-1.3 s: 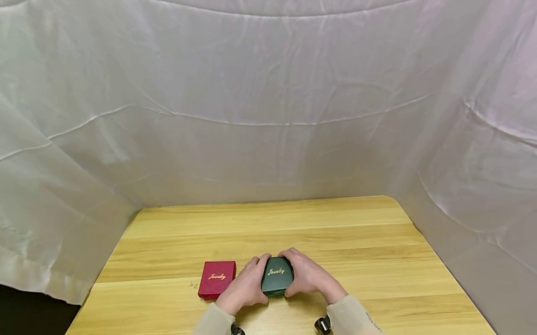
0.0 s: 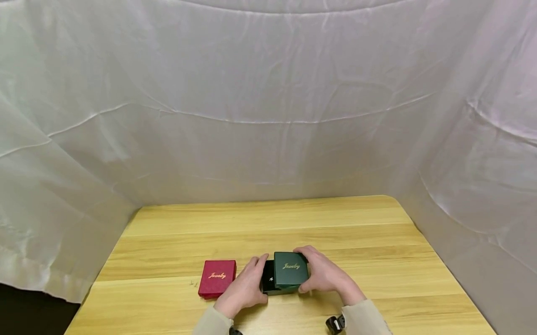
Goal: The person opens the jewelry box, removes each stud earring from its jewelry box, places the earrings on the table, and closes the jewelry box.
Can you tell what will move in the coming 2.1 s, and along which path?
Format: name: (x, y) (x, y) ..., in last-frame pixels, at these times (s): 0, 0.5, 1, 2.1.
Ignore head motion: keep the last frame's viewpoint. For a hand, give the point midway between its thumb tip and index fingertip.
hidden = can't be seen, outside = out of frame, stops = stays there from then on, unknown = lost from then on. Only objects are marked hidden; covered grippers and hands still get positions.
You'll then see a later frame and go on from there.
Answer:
green jewelry box lid with gold lettering: (291, 268) (298, 264) (304, 250) (305, 239)
right hand: (299, 269) (305, 265) (310, 253) (312, 240)

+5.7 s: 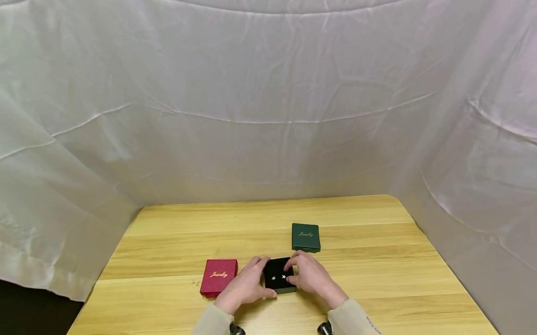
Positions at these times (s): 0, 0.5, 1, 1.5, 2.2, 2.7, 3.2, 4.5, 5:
small star stud earring: (284, 276) (284, 276) (284, 279) (284, 279) (301, 270) (324, 270) (337, 265) hidden (339, 262)
right hand: (287, 277) (286, 279) (286, 281) (286, 281) (303, 269) (327, 267) (339, 263) (319, 256) (292, 272)

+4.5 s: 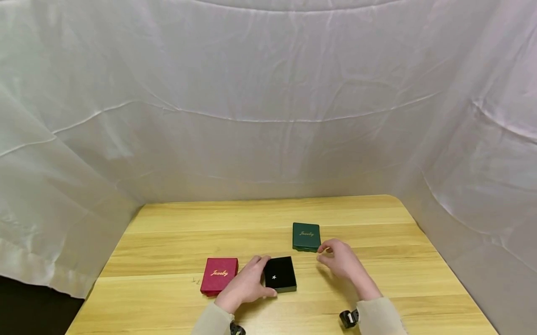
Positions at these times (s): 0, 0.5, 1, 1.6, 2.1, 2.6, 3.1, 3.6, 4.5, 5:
small star stud earring: (274, 276) (274, 276) (274, 276) (274, 276) (274, 276) (274, 278) (274, 279) (276, 280) (288, 269) (303, 261)
right hand: (320, 255) (293, 271) (283, 273) (279, 277) (277, 279) (276, 278) (277, 279) (279, 279) (291, 267) (306, 260)

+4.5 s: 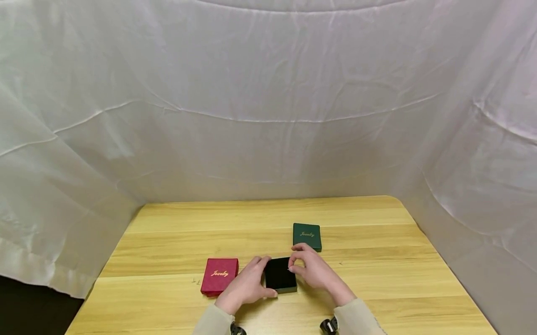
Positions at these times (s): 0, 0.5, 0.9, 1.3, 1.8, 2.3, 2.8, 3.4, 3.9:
small star stud earring: (289, 270) (304, 262) (319, 259) (330, 259) (333, 261) (344, 256) (346, 263) (353, 271) hidden
right hand: (292, 268) (306, 261) (322, 256) (333, 258) (337, 260) (347, 255) (348, 262) (349, 246) (318, 240)

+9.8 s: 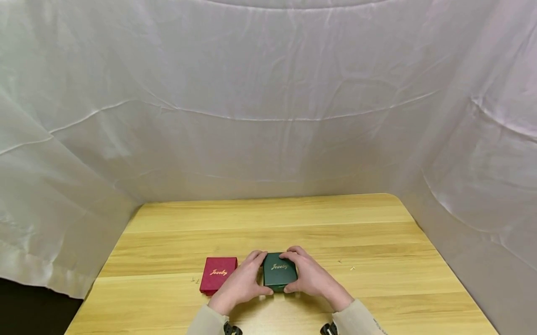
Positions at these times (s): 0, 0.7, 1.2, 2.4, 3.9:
green jewelry box lid with gold lettering: (279, 269) (280, 271) (279, 271) (280, 274) (309, 266)
green jewelry box base with black insert: (279, 290) (280, 292) (278, 291) (278, 291) (309, 283)
left hand: (272, 270) (273, 272) (271, 272) (272, 275) (300, 267)
right hand: (283, 272) (283, 276) (281, 276) (282, 278) (312, 269)

